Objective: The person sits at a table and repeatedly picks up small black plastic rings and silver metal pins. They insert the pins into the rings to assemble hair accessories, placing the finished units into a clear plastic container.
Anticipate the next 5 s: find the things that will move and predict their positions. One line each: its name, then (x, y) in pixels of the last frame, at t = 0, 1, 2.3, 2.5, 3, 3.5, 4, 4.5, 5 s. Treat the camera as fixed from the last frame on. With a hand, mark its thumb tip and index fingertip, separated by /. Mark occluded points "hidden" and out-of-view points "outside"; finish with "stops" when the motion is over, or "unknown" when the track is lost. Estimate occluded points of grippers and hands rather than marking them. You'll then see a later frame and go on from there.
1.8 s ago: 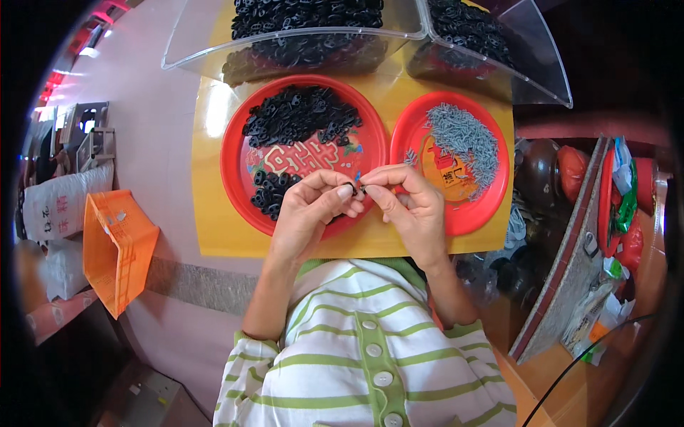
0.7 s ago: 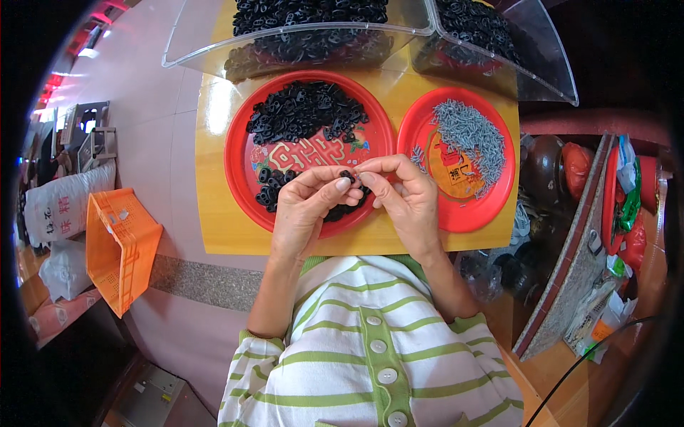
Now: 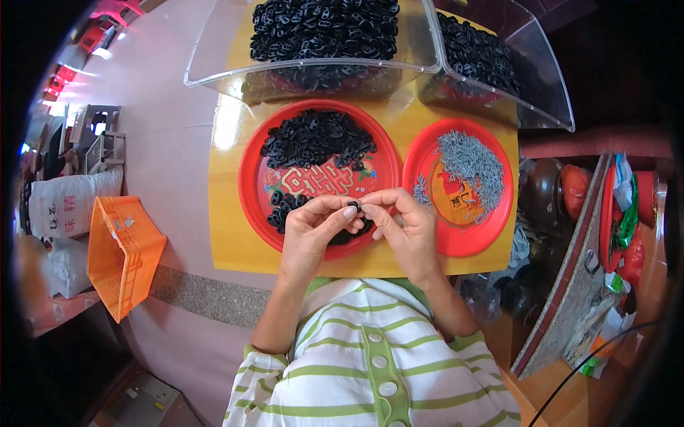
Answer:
small black plastic ring: (353, 206) (357, 216) (310, 206) (308, 205) (310, 206) (324, 204) (340, 200) stops
black oval plastic piece: hidden hidden (341, 190) (345, 192) (349, 191) (357, 191) (359, 195) (357, 197) (353, 197)
left hand: (348, 210)/(354, 202) (352, 220)/(358, 214) (302, 209)/(307, 203) (299, 210)/(303, 203) (302, 211)/(306, 204) (319, 208)/(322, 202) (337, 205)/(339, 199) (341, 207)/(342, 201) (338, 204)/(345, 196)
right hand: (371, 206)/(368, 202) (369, 219)/(368, 211) (346, 193)/(346, 182) (350, 198)/(349, 184) (352, 195)/(356, 182) (363, 196)/(357, 179) (367, 201)/(357, 182) (367, 203)/(363, 189) (361, 205)/(358, 189)

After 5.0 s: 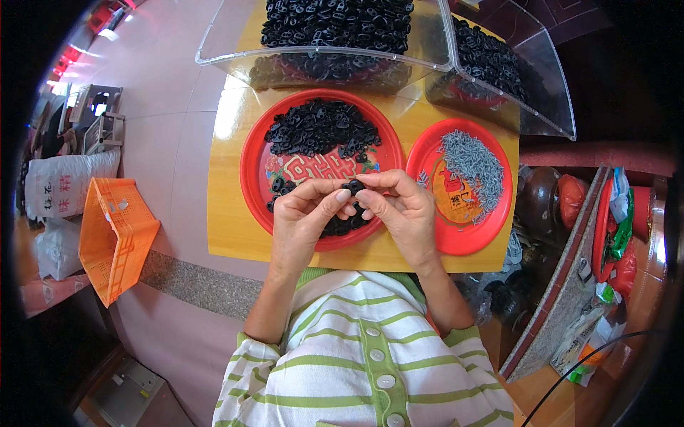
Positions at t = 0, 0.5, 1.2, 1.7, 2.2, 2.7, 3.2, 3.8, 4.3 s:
small black plastic ring: (347, 188) (358, 181) (366, 188) (378, 184) hidden hidden hidden hidden hidden
black oval plastic piece: (357, 187) (363, 180) (366, 187) (378, 184) hidden hidden hidden hidden hidden
small black plastic ring: hidden hidden hidden hidden hidden (345, 158) (360, 200) (375, 208) (376, 208)
left hand: (341, 194)/(348, 186) (350, 186)/(358, 177) (352, 198)/(353, 173) (350, 189)/(357, 177) (341, 160)/(338, 148) (342, 161)/(336, 157) (361, 206)/(358, 195) (374, 214)/(376, 203) (372, 210)/(378, 204)
right hand: (364, 195)/(363, 180) (370, 188)/(371, 170) (369, 204)/(377, 185) (380, 195)/(384, 182) (517, 92)/(526, 82) (434, 210)/(440, 203) (433, 211)/(438, 203) (434, 211)/(439, 207) (437, 218)/(441, 213)

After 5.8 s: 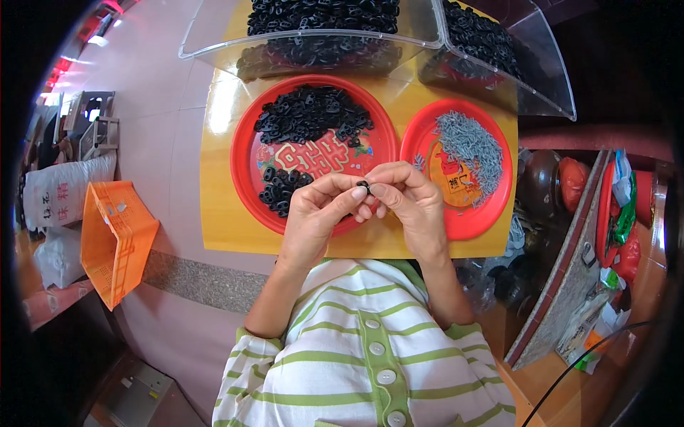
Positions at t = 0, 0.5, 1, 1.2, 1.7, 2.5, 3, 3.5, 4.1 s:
small black plastic ring: (362, 186) (359, 184) (349, 184) (313, 174) (301, 179) (306, 180) (313, 180) (331, 170) (332, 170)
left hand: (357, 192)/(365, 184) (354, 188)/(362, 183) (344, 186)/(351, 183) (309, 177)/(315, 173) (291, 181)/(296, 176) (303, 185)/(308, 179) (309, 184)/(314, 178) (328, 174)/(333, 171) (327, 176)/(333, 170)
right hand: (379, 189)/(375, 181) (379, 186)/(375, 179) (368, 185)/(364, 175) (385, 157)/(385, 149) (358, 202)/(357, 190) (368, 177)/(364, 162) (366, 173)/(362, 164) (358, 165)/(353, 153) (354, 171)/(348, 158)

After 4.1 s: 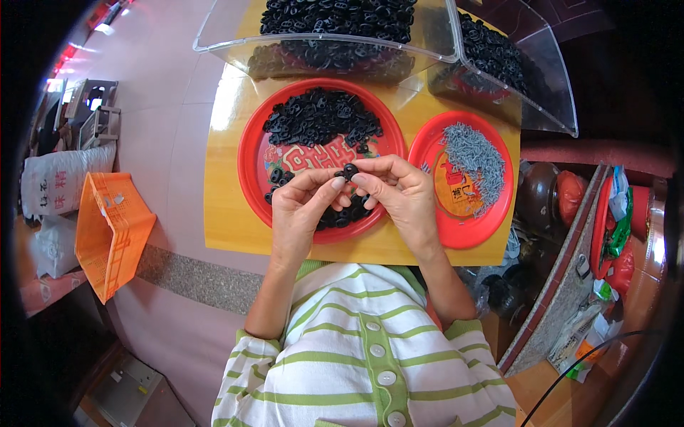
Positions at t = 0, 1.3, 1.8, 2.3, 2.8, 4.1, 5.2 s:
small black plastic ring: (341, 175) (360, 175) (364, 200) (522, 60) hidden hidden hidden
black oval plastic piece: (351, 171) (361, 175) (364, 200) (522, 60) hidden hidden hidden
small black plastic ring: hidden hidden hidden (365, 148) (363, 153) (375, 202) (374, 202)
left hand: (336, 181)/(342, 175) (341, 181)/(346, 167) (352, 207)/(355, 193) (358, 154)/(357, 146) (357, 157)/(355, 149) (371, 207)/(369, 200) (372, 207)/(374, 197)
right hand: (363, 177)/(358, 164) (361, 190)/(369, 168) (363, 212)/(366, 193) (515, 71)/(524, 58) (453, 180)/(457, 174) (445, 197)/(449, 191) (452, 192)/(453, 185)

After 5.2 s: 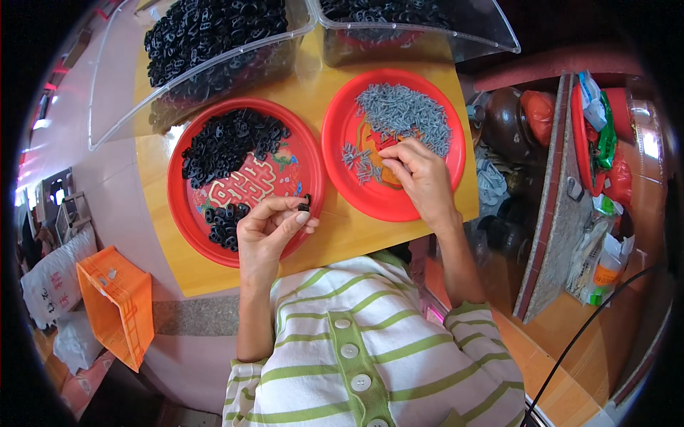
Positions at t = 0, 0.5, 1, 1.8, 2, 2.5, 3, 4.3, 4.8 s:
small black plastic ring: (303, 207) (302, 212) (298, 205) (268, 201) (266, 201) (265, 195) (262, 204) (238, 216) (251, 193)
small silver metal pin: (378, 156) (385, 156) (379, 154) (271, 197) (269, 198) (269, 193) (266, 204) hidden hidden
left hand: (302, 214)/(301, 202) (301, 218)/(300, 211) (288, 212)/(294, 199) (262, 208)/(271, 199) (261, 209)/(267, 199) (264, 203)/(271, 196) (258, 210)/(265, 204) (236, 221)/(240, 215) (247, 200)/(253, 192)
right hand: (392, 162)/(389, 154) (398, 165)/(397, 157) (389, 156)/(388, 152) (280, 193)/(274, 185) (278, 194)/(272, 188) (279, 198)/(274, 191) (277, 201)/(270, 195) (271, 193)/(268, 178) (275, 181)/(270, 167)

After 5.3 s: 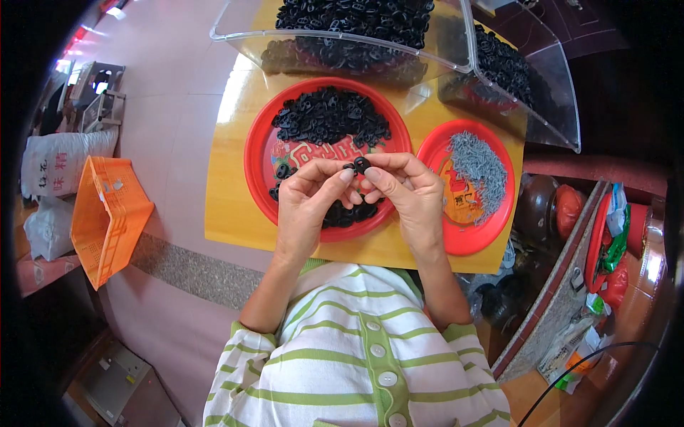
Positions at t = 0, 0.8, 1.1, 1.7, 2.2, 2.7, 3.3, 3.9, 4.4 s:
small black plastic ring: (349, 169) (345, 171) (350, 174) (354, 176) (357, 177) (359, 175) (361, 170) (367, 188) (388, 173)
black oval plastic piece: (361, 164) (377, 167) (377, 170) (370, 175) (370, 175) (366, 173) (362, 169) (367, 188) (388, 173)
right hand: (375, 172)/(370, 158) (387, 171)/(381, 157) (383, 176)/(384, 158) (380, 179)/(376, 165) (381, 181)/(376, 165) (377, 182)/(372, 169) (366, 184)/(377, 163) (371, 203)/(375, 182) (396, 181)/(398, 169)

